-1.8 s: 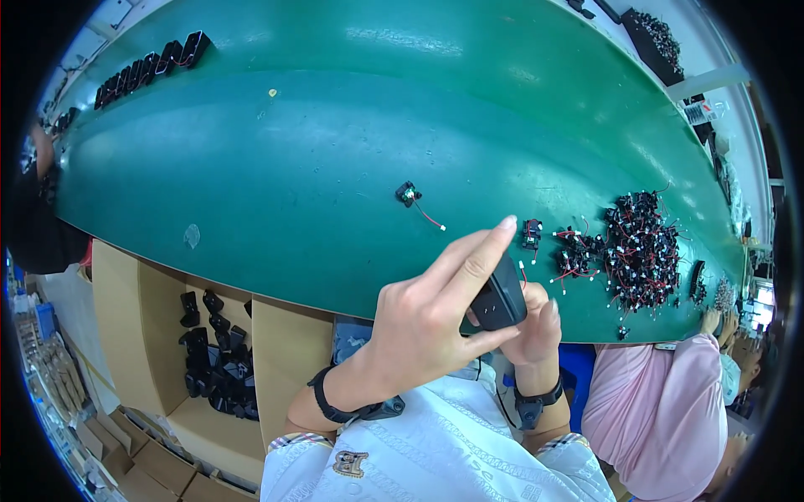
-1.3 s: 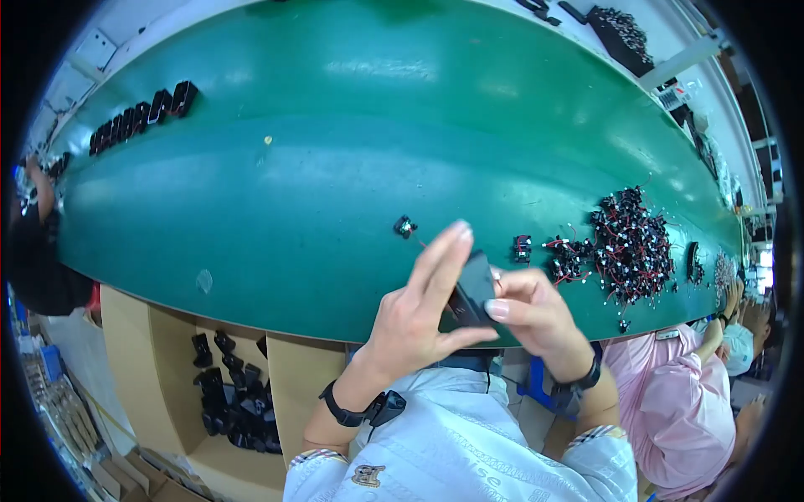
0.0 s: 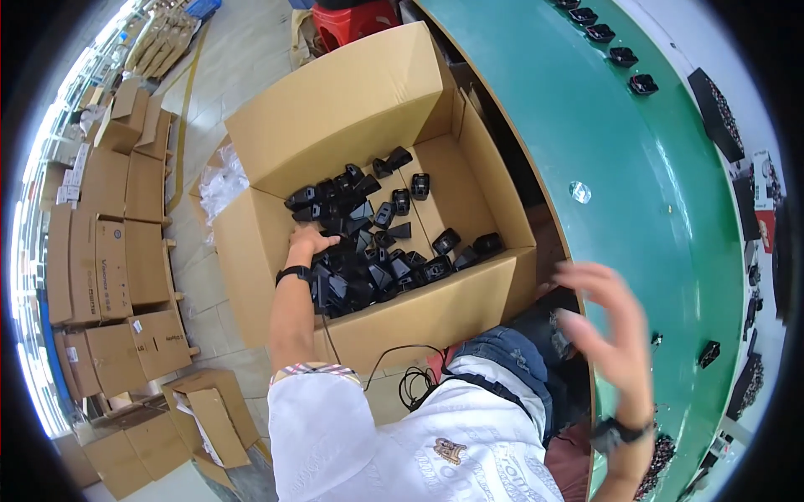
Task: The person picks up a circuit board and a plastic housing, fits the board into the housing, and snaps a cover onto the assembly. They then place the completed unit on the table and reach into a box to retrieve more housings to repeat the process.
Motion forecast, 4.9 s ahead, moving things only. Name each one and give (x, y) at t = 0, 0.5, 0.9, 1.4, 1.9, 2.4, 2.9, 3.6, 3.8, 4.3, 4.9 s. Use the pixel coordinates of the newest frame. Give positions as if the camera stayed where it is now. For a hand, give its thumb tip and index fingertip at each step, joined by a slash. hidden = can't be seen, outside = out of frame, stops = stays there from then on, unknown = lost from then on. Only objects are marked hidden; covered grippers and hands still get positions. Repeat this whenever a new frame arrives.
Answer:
bunch of black housings: hidden (391, 272) (380, 276) (380, 271) (394, 256) (396, 207) (640, 163) (634, 170) stops
bunch of black housings: hidden hidden hidden hidden hidden hidden hidden hidden (388, 254) (401, 262) (412, 248)
left hand: (339, 241)/(314, 229) (362, 263)/(345, 251) (360, 276)/(338, 260) (366, 281)/(348, 269) (382, 263)/(377, 271) (380, 215)/(386, 213) (637, 176)/(640, 142) (483, 169)/(474, 137) (342, 251)/(312, 235) (366, 243)/(350, 257) (381, 242)/(407, 254)
right hand: (569, 322)/(568, 282) (428, 253)/(450, 247) (409, 258)/(433, 259) (391, 251)/(414, 254) (388, 274)/(417, 253) (402, 224)/(415, 191) (635, 189)/(657, 169) (595, 244)/(597, 222) (402, 220)/(422, 185) (410, 237)/(429, 246) (410, 240)/(413, 246)

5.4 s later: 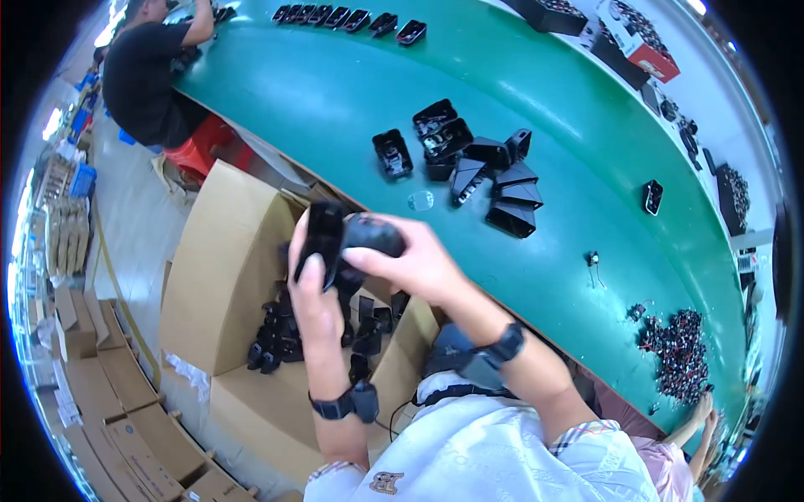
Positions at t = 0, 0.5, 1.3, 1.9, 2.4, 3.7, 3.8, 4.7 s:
bunch of black housings: (345, 245) (501, 216) hidden hidden hidden hidden hidden hidden
black plastic housing: hidden hidden (613, 283) (631, 331) (616, 302) (653, 311) (654, 306) (639, 312)
small wired circuit board: (592, 259) (592, 259) (592, 259) (592, 259) (591, 267) (596, 329) (603, 317) hidden
left hand: (313, 257)/(311, 212) (468, 209)/(449, 159) (519, 242)/(515, 207) (564, 341)/(577, 312) (563, 282)/(577, 270) (604, 310)/(601, 293) (600, 303)/(605, 288) (622, 313)/(604, 302)
right hand: (350, 255)/(351, 232) (529, 264)/(567, 212) (541, 280)/(600, 241) (603, 292)/(606, 274) (591, 283)/(590, 273) (591, 340)/(603, 334) (587, 350)/(609, 331) (620, 335)/(600, 330)

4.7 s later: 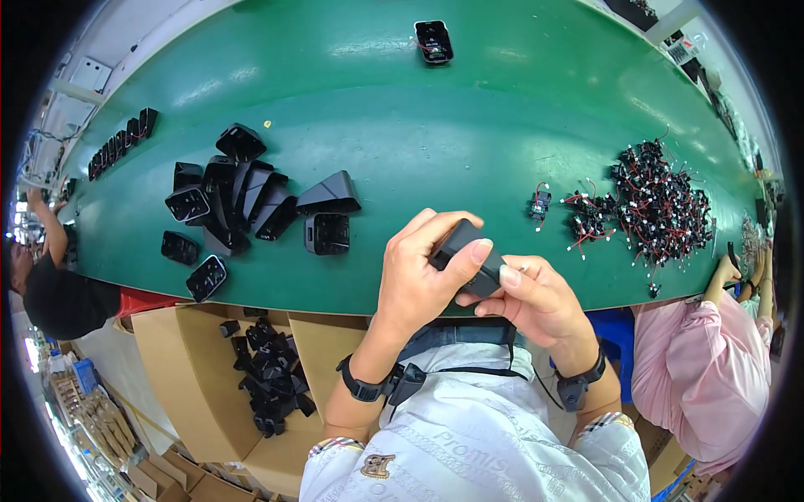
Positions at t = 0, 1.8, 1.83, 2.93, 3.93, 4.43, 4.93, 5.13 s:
black plastic housing: (469, 257) (425, 32) stops
black plastic housing: (327, 233) (446, 231) (448, 231) (440, 184) (488, 272) (467, 276) (456, 270) (466, 267)
small wired circuit board: (540, 203) (512, 239) (513, 245) (521, 231) (510, 268) (484, 294) (451, 281) hidden
small wired circuit board: hidden (437, 236) (439, 234) hidden (407, 229) stops
left hand: (485, 241)/(469, 227) (455, 261)/(438, 219) (457, 261)/(440, 218) (450, 225)/(431, 161) (484, 316)/(471, 220) (404, 229)/(468, 240) (392, 228)/(455, 252) (411, 236)/(460, 256)
right hand: (503, 271)/(473, 275) (517, 236)/(521, 239) (523, 234)/(524, 242) (528, 232)/(531, 224) (515, 270)/(524, 264) (489, 294)/(501, 289) (471, 316)/(469, 286) (465, 315)/(466, 281)

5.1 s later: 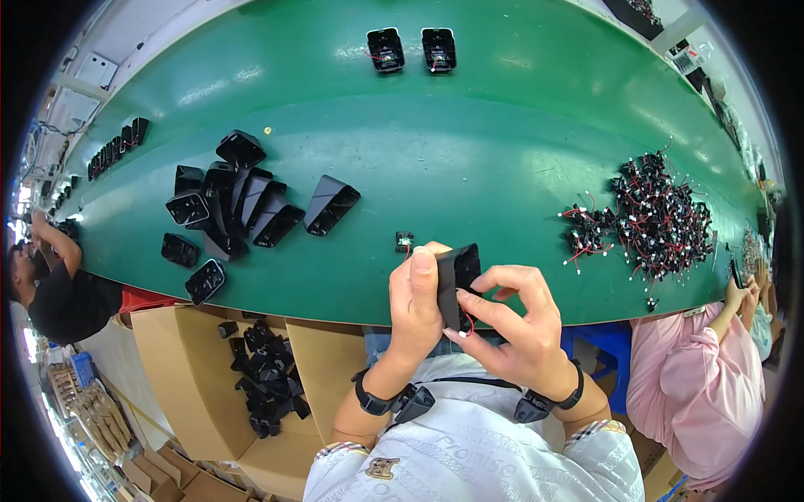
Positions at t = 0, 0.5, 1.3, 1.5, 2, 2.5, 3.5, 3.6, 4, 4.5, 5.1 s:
black plastic housing: (457, 284) (483, 268) (483, 56) (474, 52) (421, 53) stops
black plastic housing: (330, 205) (330, 205) (330, 205) (330, 205) (330, 205) (396, 247) (457, 281) (456, 280) (465, 292) (457, 269) (476, 256)
small wired circuit board: (403, 241) (403, 241) (403, 241) (403, 241) (403, 241) (443, 253) (465, 297) (464, 296) hidden hidden hidden
left hand: (406, 250)/(456, 269) (483, 242)/(461, 279) (355, 243)/(350, 247) (347, 250)/(344, 253) (349, 209)/(339, 173) (415, 274)/(390, 200) (472, 323)/(451, 231) (471, 321)/(450, 230) (462, 319)/(477, 251) (482, 287)/(445, 208) (491, 281)/(467, 214)
right hand: (458, 327)/(460, 295) (512, 299)/(494, 291) (481, 80)/(489, 65) (473, 78)/(482, 59) (452, 247)/(435, 218) (451, 263)/(448, 256) (477, 298)/(481, 299) (478, 297)/(481, 298) (477, 304)/(475, 305) (467, 310)/(471, 272) (510, 260)/(489, 268)

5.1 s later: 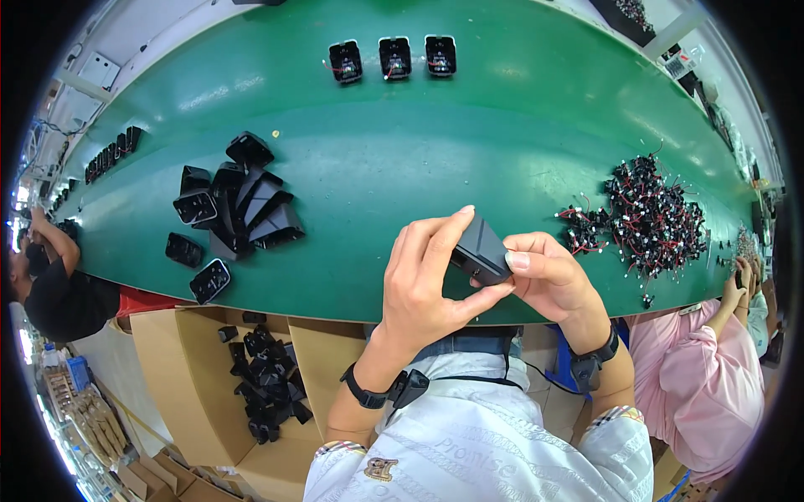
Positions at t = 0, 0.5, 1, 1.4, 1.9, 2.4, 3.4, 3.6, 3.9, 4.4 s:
black plastic housing: (480, 251) (451, 261) (455, 295) (456, 302) (463, 306) (463, 304) (481, 318) (481, 319) (486, 288) (490, 263)
small wired circuit board: hidden hidden hidden (451, 315) (448, 315) (446, 315) (455, 329) (456, 328) (471, 302) hidden
left hand: (493, 278)/(470, 212) (484, 283)/(447, 210) (465, 350)/(461, 242) (458, 350)/(439, 264) (443, 353)/(432, 277) (448, 348)/(425, 276) (431, 306)/(431, 291) (447, 374)/(430, 296) (472, 339)/(463, 254) (503, 300)/(492, 217)
right hand: (511, 255)/(491, 265) (503, 274)/(472, 271) (477, 319)/(474, 298) (472, 321)/(466, 312) (463, 325)/(462, 314) (461, 320)/(468, 316) (460, 353)/(460, 279) (455, 345)/(459, 280) (464, 321)/(464, 260) (507, 311)/(499, 275)

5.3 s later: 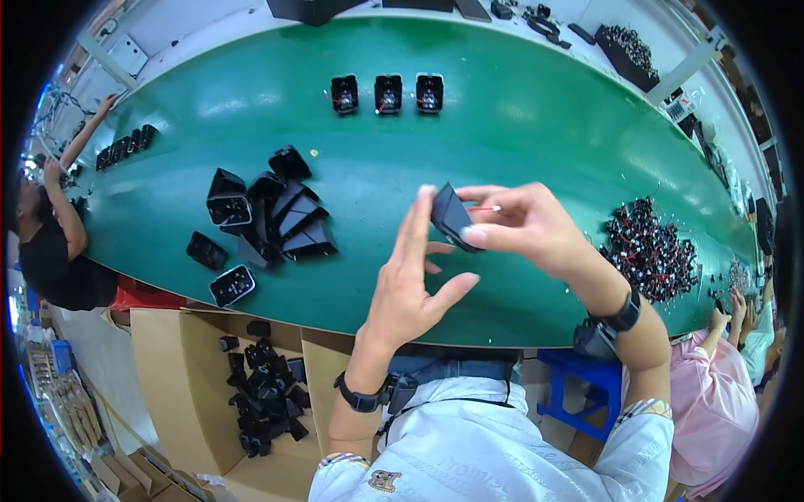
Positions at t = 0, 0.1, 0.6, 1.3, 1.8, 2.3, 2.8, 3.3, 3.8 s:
black plastic housing: (455, 218) (425, 205) (455, 102) (425, 95) stops
black plastic housing: (309, 241) (309, 241) (309, 241) (375, 269) (394, 273) (426, 266) (431, 296) (453, 294) (455, 297)
small wired circuit board: hidden hidden hidden hidden hidden (530, 226) (502, 248) (472, 269) (490, 289)
clump of wired circuit boards: hidden hidden hidden (568, 261) (544, 229) (547, 234) stops
left hand: (479, 279)/(425, 188) (448, 276)/(391, 193) (320, 255)/(293, 234) (394, 271)/(371, 249) (405, 271)/(397, 240) (449, 284)/(427, 224) (448, 273)/(446, 266) (459, 253)/(472, 265) (481, 326)/(450, 250)
right hand: (471, 235)/(474, 237) (443, 224)/(449, 220) (443, 124)/(460, 113) (550, 284)/(564, 253) (532, 228)/(536, 222) (544, 208)/(540, 200) (473, 262)/(470, 240) (483, 278)/(488, 264) (500, 284)/(501, 280)

